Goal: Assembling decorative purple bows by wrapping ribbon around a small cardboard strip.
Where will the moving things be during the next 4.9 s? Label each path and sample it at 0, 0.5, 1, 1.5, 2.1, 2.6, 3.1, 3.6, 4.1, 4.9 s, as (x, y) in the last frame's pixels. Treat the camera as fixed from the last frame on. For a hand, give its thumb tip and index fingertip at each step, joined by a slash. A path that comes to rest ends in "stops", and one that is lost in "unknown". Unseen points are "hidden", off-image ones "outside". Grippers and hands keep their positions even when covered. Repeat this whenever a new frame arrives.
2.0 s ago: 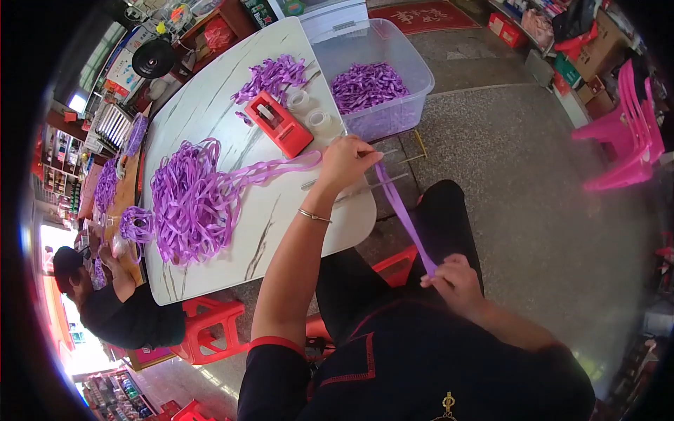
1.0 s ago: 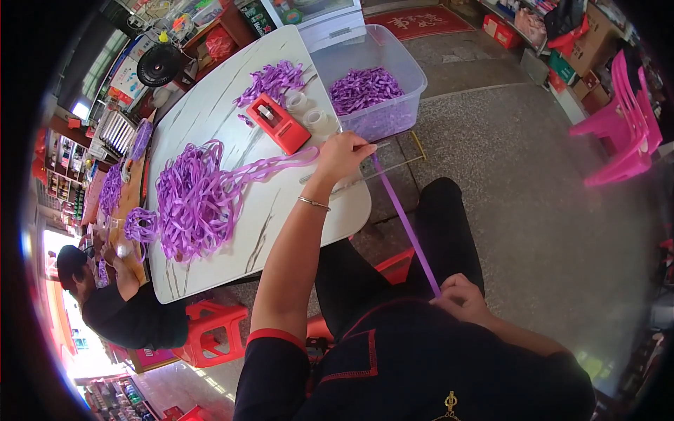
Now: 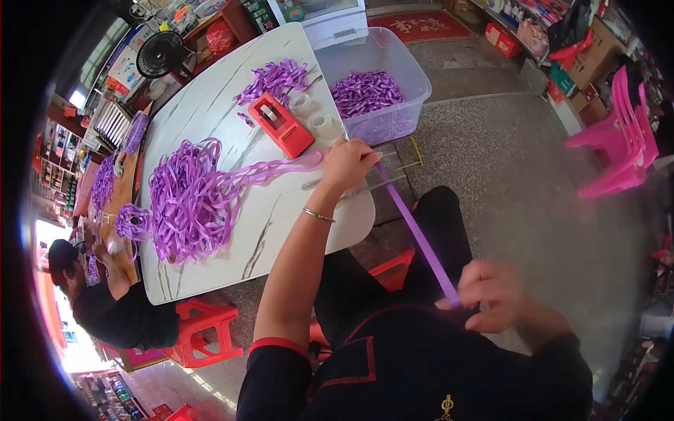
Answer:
purple ribbon: (416, 230) (360, 121) (391, 190) (394, 192) (385, 180) (383, 175) (383, 173) (386, 176) (387, 189) (387, 180)
left hand: (377, 158)/(369, 158) (366, 150)/(360, 155) (377, 162)/(374, 158) (376, 164)/(372, 160) (373, 158)/(368, 158) (376, 156)/(369, 157) (377, 199)/(392, 190) (381, 206)/(391, 185) stops
right hand: (458, 324)/(445, 305) (337, 56)/(325, 65) (395, 190)/(391, 194) (423, 224)/(411, 224) (382, 163)/(380, 171) (392, 191)/(391, 194) (392, 186)/(391, 195) (287, 120)/(294, 118) (299, 152)/(303, 153) (388, 175)/(394, 170)

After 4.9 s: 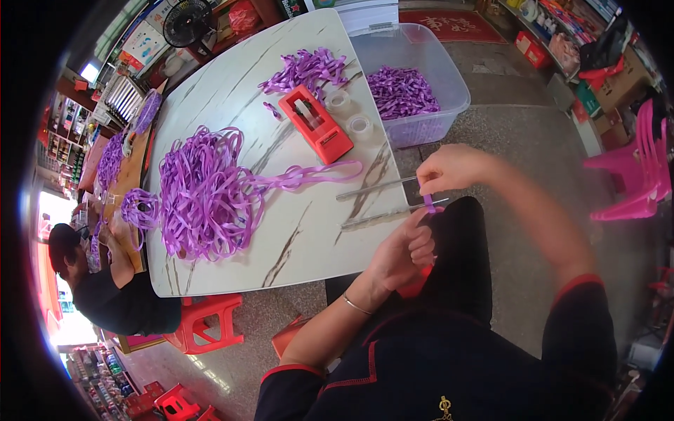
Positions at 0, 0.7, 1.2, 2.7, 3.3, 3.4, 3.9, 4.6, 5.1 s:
right hand: (427, 194)/(433, 188) (430, 173)/(444, 177) (412, 193)/(396, 188) (418, 193)/(412, 198) (435, 177)/(425, 191) (439, 176)/(435, 187) (428, 186)/(429, 193) (414, 190)/(410, 196) (428, 179)/(416, 183)

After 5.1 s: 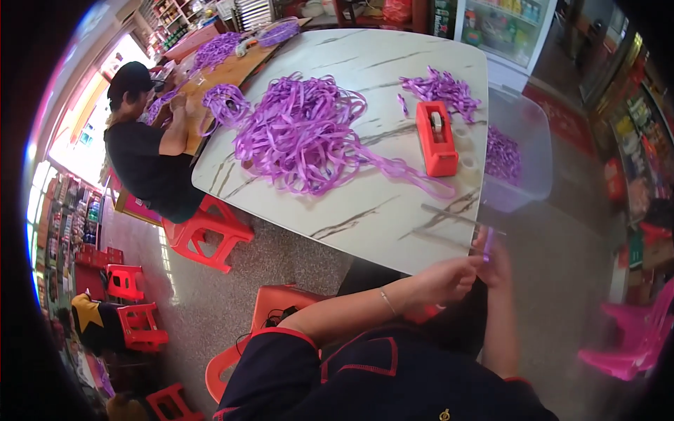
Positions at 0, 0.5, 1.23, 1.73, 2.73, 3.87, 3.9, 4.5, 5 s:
purple ribbon: (488, 244) (543, 270) hidden hidden hidden hidden hidden hidden hidden
purple ribbon: (403, 172) (404, 169) (381, 138) (433, 65) (508, 248) (483, 263) (482, 265) (444, 323) (474, 298)
left hand: (474, 269)/(489, 259) (359, 163)/(362, 154) (345, 85)/(345, 81) (414, 34)/(421, 22) (515, 240)/(518, 247) (422, 246)/(420, 257) (422, 249)/(422, 257) (455, 284)/(477, 279) (480, 268)/(477, 270)
right hand: (493, 236)/(483, 233) (546, 254)/(540, 257) (484, 122)/(483, 103) (504, 124)/(493, 90) (543, 247)/(546, 229) (539, 283)/(556, 266) (539, 285)/(556, 268) (487, 297)/(474, 303) (501, 288)/(497, 296)

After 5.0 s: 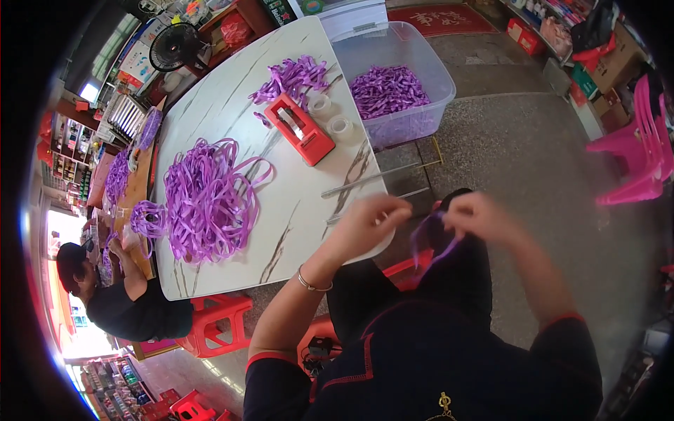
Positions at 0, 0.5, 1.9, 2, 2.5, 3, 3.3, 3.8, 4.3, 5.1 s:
purple ribbon: (434, 240) (408, 163) (424, 244) (424, 244) (428, 252) (416, 148) (387, 129) (416, 192) (421, 220) (409, 185)
left hand: (405, 218)/(408, 219) (385, 167)/(387, 161) (397, 162)/(390, 160) (397, 162)/(390, 160) (397, 163)/(392, 161) (397, 171)/(393, 170) (394, 169)/(389, 169) (403, 168)/(400, 167) (400, 172)/(395, 172) (397, 164)/(394, 162)
right hand: (446, 219)/(449, 227) (413, 179)/(406, 182) (444, 324)/(441, 320) (443, 326)/(440, 320) (451, 338)/(446, 333) (437, 111)/(403, 122) (364, 58)/(355, 72) (408, 176)/(405, 183) (445, 273)/(435, 271) (405, 166)/(398, 172)

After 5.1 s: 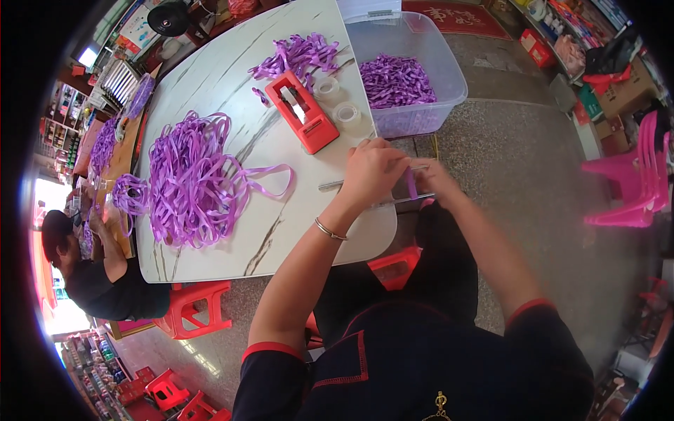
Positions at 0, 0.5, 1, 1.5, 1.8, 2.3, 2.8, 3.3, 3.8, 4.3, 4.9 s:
purple ribbon: (412, 185) (411, 186) (412, 182) (413, 189) (411, 188) (416, 208) (413, 191) (413, 193) (414, 188) stops
left hand: (404, 162)/(401, 159) (404, 171)/(400, 170) (406, 211)/(417, 218) (407, 220)/(417, 203) (405, 219)/(417, 202) (408, 221)/(420, 203) (404, 221)/(419, 207) (403, 223)/(417, 203) stops
right hand: (409, 164)/(401, 169) (414, 203)/(413, 203) (418, 200)/(415, 202) (317, 96)/(322, 99) (301, 105)/(308, 110) (335, 135)/(341, 128) (410, 180)/(421, 182) (412, 186)/(421, 179) (441, 164)/(439, 179) (402, 183)/(393, 188) (429, 173)/(420, 182)

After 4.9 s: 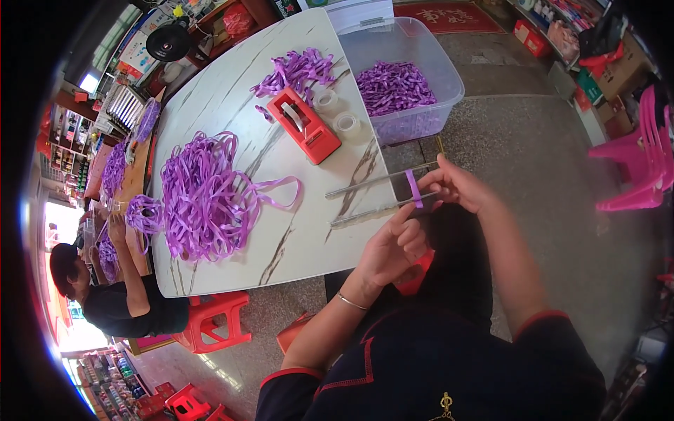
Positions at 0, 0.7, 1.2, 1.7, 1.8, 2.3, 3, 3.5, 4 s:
purple ribbon: (414, 188) (414, 190) (413, 188) (415, 189) (415, 190) (414, 191) (482, 196) (396, 210) (281, 63)
left hand: (406, 226)/(421, 202) (405, 223)/(418, 203) (407, 226)/(421, 202) (406, 227)/(421, 202) (405, 227)/(420, 202) (405, 224)/(418, 203) (431, 226)/(435, 186) (378, 220)/(380, 206) (242, 210)/(237, 197)
right hand: (432, 174)/(423, 183) (407, 185)/(398, 194) (416, 181)/(431, 190) (423, 186)/(420, 188) (419, 184)/(414, 189) (411, 179)/(403, 188) (482, 183)/(467, 160) (393, 223)/(389, 202) (274, 68)/(280, 56)

